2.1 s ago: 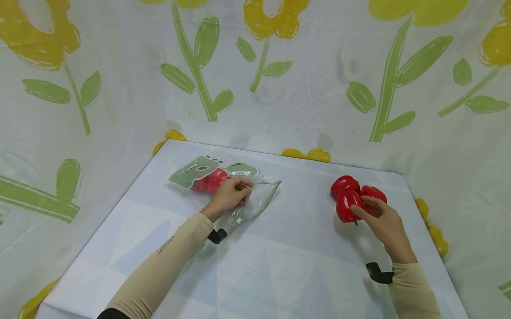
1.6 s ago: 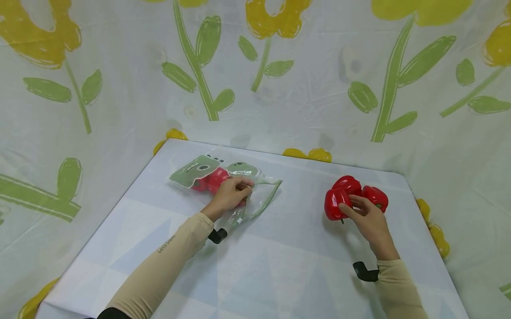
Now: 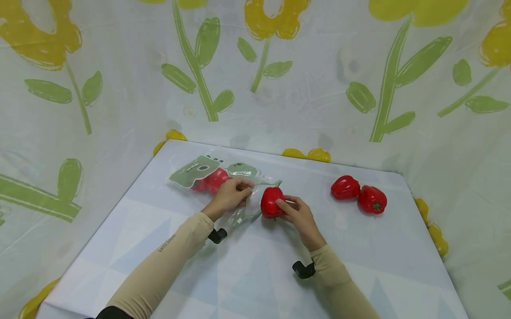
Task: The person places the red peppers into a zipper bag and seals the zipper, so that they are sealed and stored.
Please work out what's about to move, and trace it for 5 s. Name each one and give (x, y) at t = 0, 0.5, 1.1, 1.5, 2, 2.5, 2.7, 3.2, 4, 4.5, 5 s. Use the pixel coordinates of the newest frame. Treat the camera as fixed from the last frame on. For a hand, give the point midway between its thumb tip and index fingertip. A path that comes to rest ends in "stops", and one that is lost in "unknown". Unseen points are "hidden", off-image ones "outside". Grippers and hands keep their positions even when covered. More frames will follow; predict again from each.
red bell pepper: (272, 202) (262, 199) (257, 201) (254, 199) (250, 198) (245, 196) (242, 195) hidden hidden hidden hidden
right hand: (279, 199) (267, 195) (265, 198) (261, 200) (258, 200) (251, 197) (250, 198) (247, 199) (251, 199) (278, 191) (331, 181)

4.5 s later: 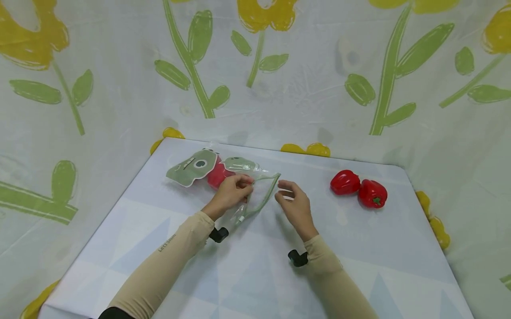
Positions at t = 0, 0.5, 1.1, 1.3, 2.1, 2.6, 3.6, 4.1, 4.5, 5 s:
red bell pepper: (372, 194) (372, 194) (372, 194) (372, 194) (373, 194) (381, 194) (342, 178) (306, 184) (283, 190) (266, 189)
right hand: (276, 188) (330, 177) (378, 185) (377, 191) (377, 195) (388, 195) (350, 184) (313, 189) (289, 193) (271, 191)

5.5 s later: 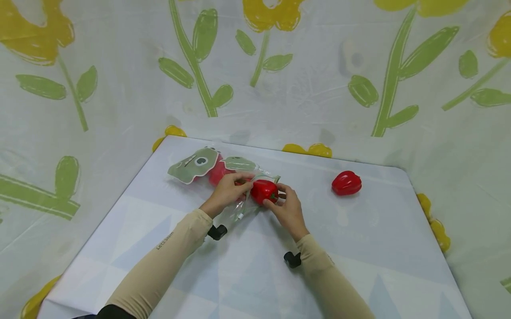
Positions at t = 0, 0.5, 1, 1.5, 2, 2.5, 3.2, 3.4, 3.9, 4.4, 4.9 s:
red bell pepper: (264, 191) (264, 191) (257, 182) (253, 180) stops
red bell pepper: (347, 183) (347, 183) (347, 183) (347, 183) (347, 183) (347, 183) (347, 183) (347, 183) (344, 185) (339, 185) (328, 186)
right hand: (269, 193) (268, 194) (261, 192) (255, 193) (270, 191) (301, 181) (358, 174) (354, 177) (350, 183) (345, 186) (336, 186)

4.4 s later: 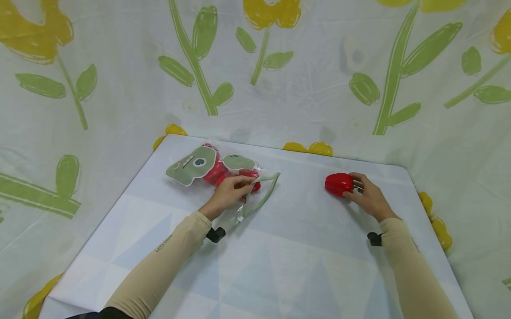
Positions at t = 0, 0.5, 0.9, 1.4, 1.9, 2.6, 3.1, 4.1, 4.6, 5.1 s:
red bell pepper: (339, 184) (328, 185) (319, 185) (301, 189) (280, 194) (265, 189) (260, 189) (256, 188) (249, 185) (248, 182)
right hand: (346, 185) (337, 185) (327, 186) (309, 191) (288, 196) (270, 191) (264, 188) (259, 187) (255, 189) (271, 189)

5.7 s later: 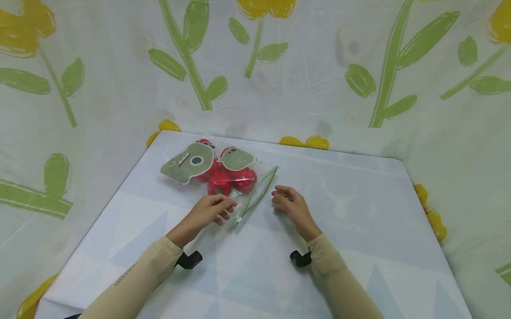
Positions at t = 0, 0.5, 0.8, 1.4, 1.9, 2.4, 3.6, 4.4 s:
left hand: (233, 206) (228, 230) (230, 225) (235, 217) (239, 217) (239, 217) (237, 223) (235, 224)
right hand: (274, 192) (267, 202) (259, 208) (245, 215) (240, 216) (239, 214) (249, 194) (268, 170)

